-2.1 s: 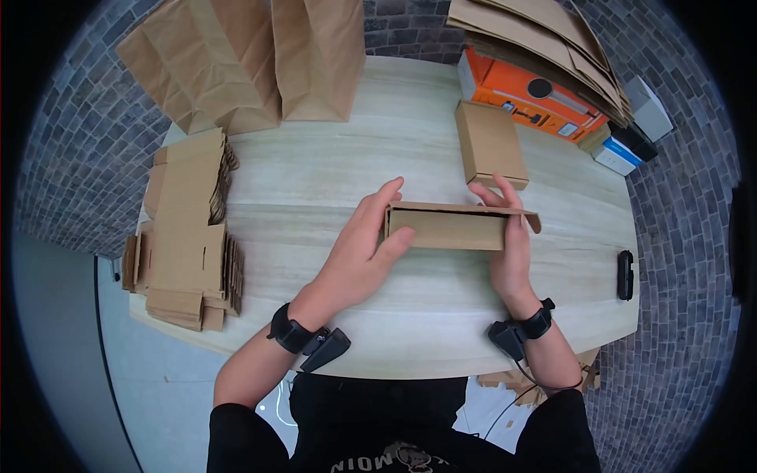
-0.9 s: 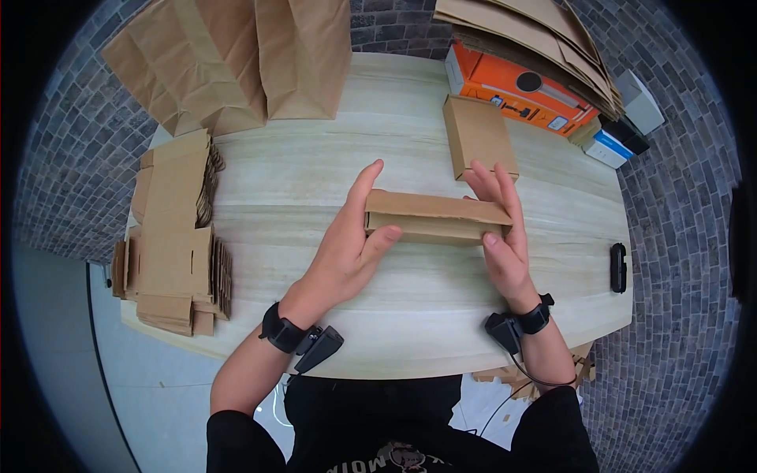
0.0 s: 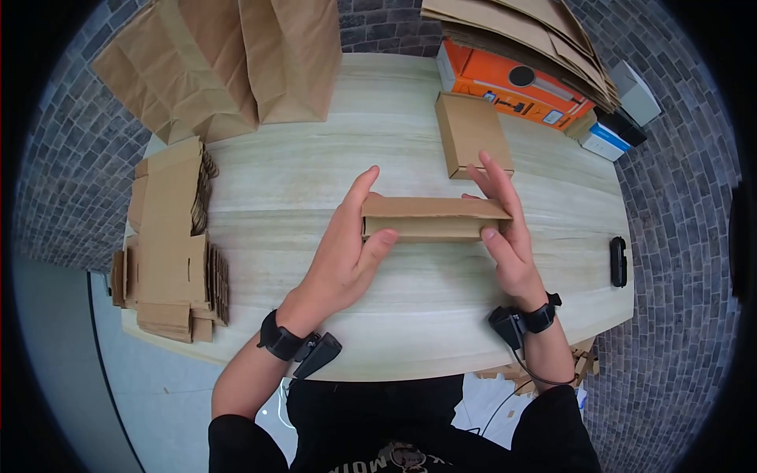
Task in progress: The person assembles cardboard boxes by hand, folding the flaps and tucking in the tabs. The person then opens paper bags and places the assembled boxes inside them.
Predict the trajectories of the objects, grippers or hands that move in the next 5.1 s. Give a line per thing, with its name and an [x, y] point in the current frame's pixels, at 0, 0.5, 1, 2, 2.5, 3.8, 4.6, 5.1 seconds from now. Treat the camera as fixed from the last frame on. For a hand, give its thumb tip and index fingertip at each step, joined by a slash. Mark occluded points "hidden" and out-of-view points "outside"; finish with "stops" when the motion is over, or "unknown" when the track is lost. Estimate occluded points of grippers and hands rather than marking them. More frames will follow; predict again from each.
small brown cardboard box: [433, 219] [427, 210] [423, 201] [399, 206] [484, 126] stops
brown paper bag: [515, 18] [515, 18] [515, 18] [515, 18] [515, 18] [527, 17] hidden [331, 163]
left hand: [391, 231]/[372, 173] [378, 228]/[379, 180] [356, 214]/[354, 155] [357, 198]/[357, 165] [445, 78]/[425, 69] outside unknown
right hand: [489, 229]/[491, 160] [480, 211]/[470, 165] [464, 229]/[467, 188] [511, 200]/[516, 169] [525, 175]/[532, 155] [538, 180]/[537, 171] [560, 184]/[562, 172] [488, 402]/[515, 413]

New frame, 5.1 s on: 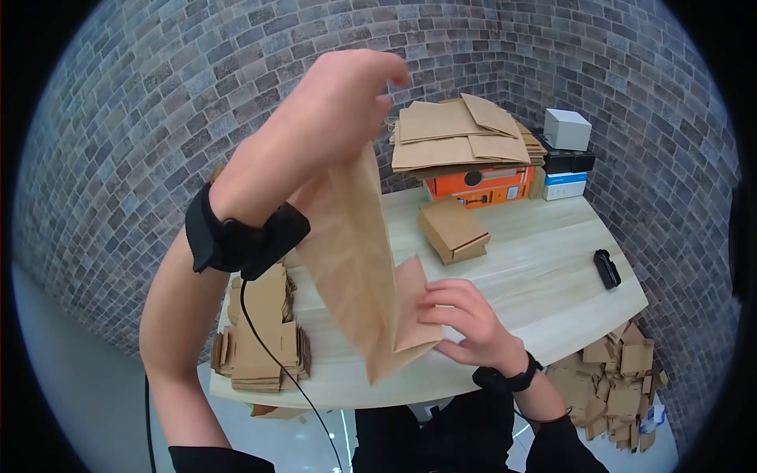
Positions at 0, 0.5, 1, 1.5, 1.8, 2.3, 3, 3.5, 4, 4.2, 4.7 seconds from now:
brown paper bag: [361, 260] [398, 286] [410, 290] [409, 270] [321, 206] [436, 319] [434, 323] [424, 329] [430, 289] [428, 287] [474, 345]
left hand: [386, 93]/[399, 76] [372, 226]/[384, 193] [390, 272]/[389, 269] [417, 201]/[388, 200] [124, 78]/[133, 68] [407, 183]/[366, 186] [470, 369]/[515, 350] [367, 323]/[348, 299] [273, 320]/[264, 289] [316, 324]/[320, 297] [354, 311]/[360, 295]
right hand: [434, 332]/[425, 313] [478, 342]/[473, 341] [481, 354]/[476, 352] [461, 362]/[457, 355] [456, 364]/[452, 359] [473, 356]/[467, 351] [472, 358]/[516, 303] [485, 349]/[481, 337] [569, 351]/[568, 318] [523, 350]/[515, 327] [583, 347]/[576, 358]

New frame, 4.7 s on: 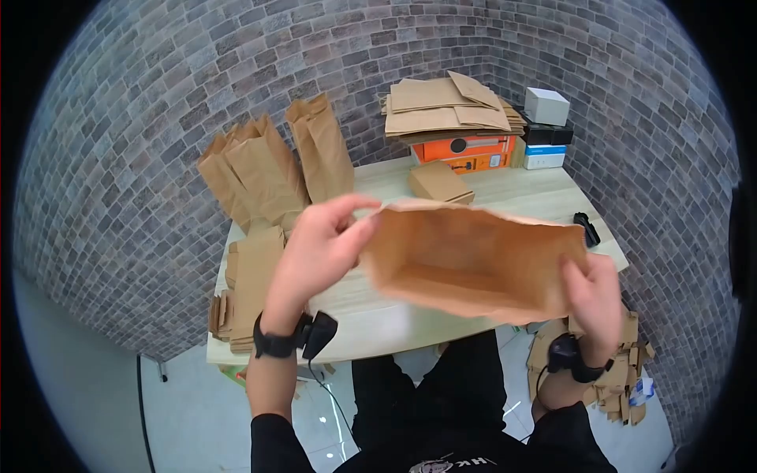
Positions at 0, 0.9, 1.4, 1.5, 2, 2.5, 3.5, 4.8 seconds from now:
small brown cardboard box: [440, 182] [429, 181] [426, 183] [423, 182] [419, 179] [374, 219] hidden [516, 255]
small brown cardboard box: [462, 187] [462, 187] [462, 187] [462, 187] [462, 187] [462, 187] [462, 187] [433, 190]
brown paper bag: [471, 260] [538, 245] [536, 237] [534, 237] [528, 238] [498, 229] [475, 244] [511, 246]
left hand: [367, 222]/[370, 213] [480, 191]/[452, 169] [452, 207]/[436, 184] [449, 209]/[434, 184] [426, 192]/[408, 185] [323, 244]/[353, 232] [499, 227]/[499, 210] [450, 213]/[430, 193]
right hand: [566, 258]/[562, 273] [606, 265]/[596, 274] [599, 258]/[590, 264] [595, 259]/[587, 265] [589, 261]/[581, 261] [557, 257]/[550, 239] [527, 278]/[530, 244] [584, 270]/[595, 231]

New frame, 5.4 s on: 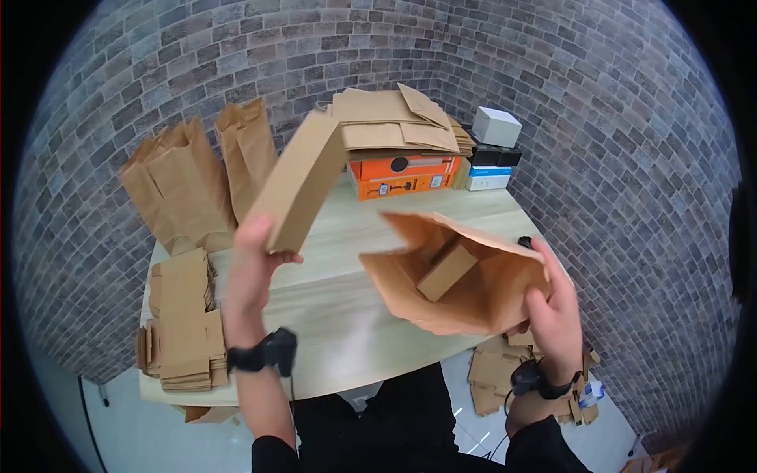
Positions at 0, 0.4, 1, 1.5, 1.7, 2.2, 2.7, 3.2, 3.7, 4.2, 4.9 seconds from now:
small brown cardboard box: [447, 270] hidden hidden hidden hidden hidden [382, 264] [385, 228] hidden hidden hidden
small brown cardboard box: [296, 182] [415, 323] hidden hidden hidden hidden [404, 268] [393, 239] hidden hidden hidden
brown paper bag: [459, 274] [445, 260] [428, 285] [424, 281] [432, 271] [430, 273] [426, 266] [416, 239] [306, 185] [312, 187] [308, 169]
left hand: [262, 215]/[285, 203] [381, 344]/[384, 299] [453, 299]/[448, 265] [456, 263]/[456, 235] [444, 260]/[436, 235] [436, 256]/[421, 241] [391, 357]/[391, 321] [343, 255]/[350, 249] [253, 105]/[261, 107] [263, 124]/[271, 126] [269, 119]/[276, 116]
right hand: [534, 291]/[537, 240] [516, 296]/[520, 240] [491, 318]/[496, 260] [496, 314]/[503, 258] [499, 307]/[506, 253] [507, 307]/[513, 255] [508, 294]/[522, 237] [481, 303]/[500, 245] [387, 304]/[387, 274] [355, 256]/[371, 242] [352, 227]/[345, 215]

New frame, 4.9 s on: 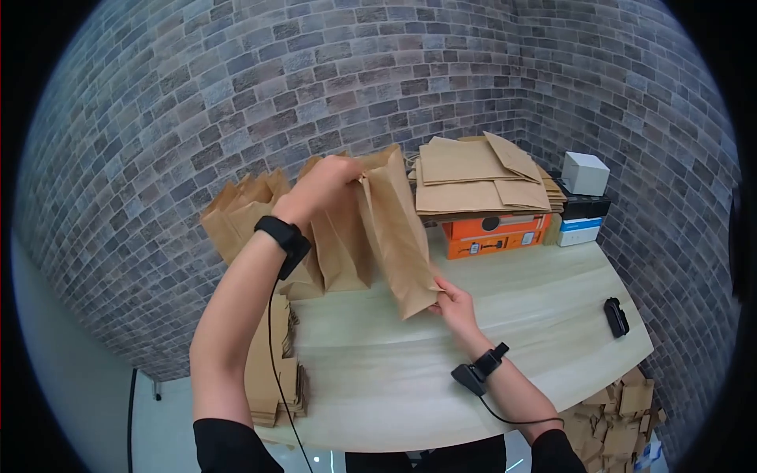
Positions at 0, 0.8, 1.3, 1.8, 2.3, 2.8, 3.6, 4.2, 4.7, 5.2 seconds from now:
foldable cardboard box blank: [270, 357] [270, 357] [270, 357] [253, 358] [285, 377] [444, 333] [456, 330] [463, 350] [459, 352] [459, 356]
left hand: [352, 183]/[359, 179] [328, 163]/[340, 153] [217, 369]/[210, 374] [208, 358]/[206, 359] [244, 360]/[215, 360] [406, 337]/[397, 322] [416, 358]/[417, 324] [415, 354]/[414, 316] [410, 356]/[416, 314] [407, 350]/[421, 322]
right hand: [439, 293]/[433, 279] [417, 282]/[418, 280] [449, 295]/[440, 294] [456, 312]/[447, 312] [419, 362]/[409, 357] [492, 321]/[473, 313] [477, 345]/[475, 311] [481, 334]/[474, 310] [478, 330]/[472, 312] [492, 319]/[475, 316]

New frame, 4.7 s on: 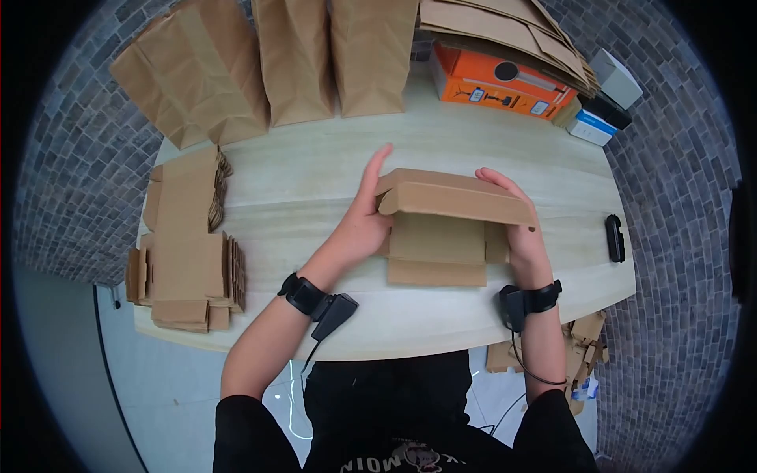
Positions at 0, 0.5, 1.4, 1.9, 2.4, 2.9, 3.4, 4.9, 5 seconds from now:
foldable cardboard box blank: [447, 222] [445, 227] [442, 240] [421, 247] [423, 242] [455, 221] [466, 245] [453, 203] [454, 202]
left hand: [390, 222]/[404, 158] [386, 212]/[408, 173] [380, 204]/[398, 195] [374, 185]/[387, 177] [373, 168]/[386, 171] [442, 273]/[417, 162] [428, 330]/[464, 217] [414, 192]/[409, 164] [417, 197]/[411, 165]
right hand: [490, 199]/[485, 171] [507, 188]/[484, 178] [479, 213]/[464, 189] [457, 227]/[459, 174] [466, 207]/[458, 182] [504, 183]/[487, 170] [500, 198]/[478, 187] [516, 188]/[489, 171] [521, 186]/[490, 173]

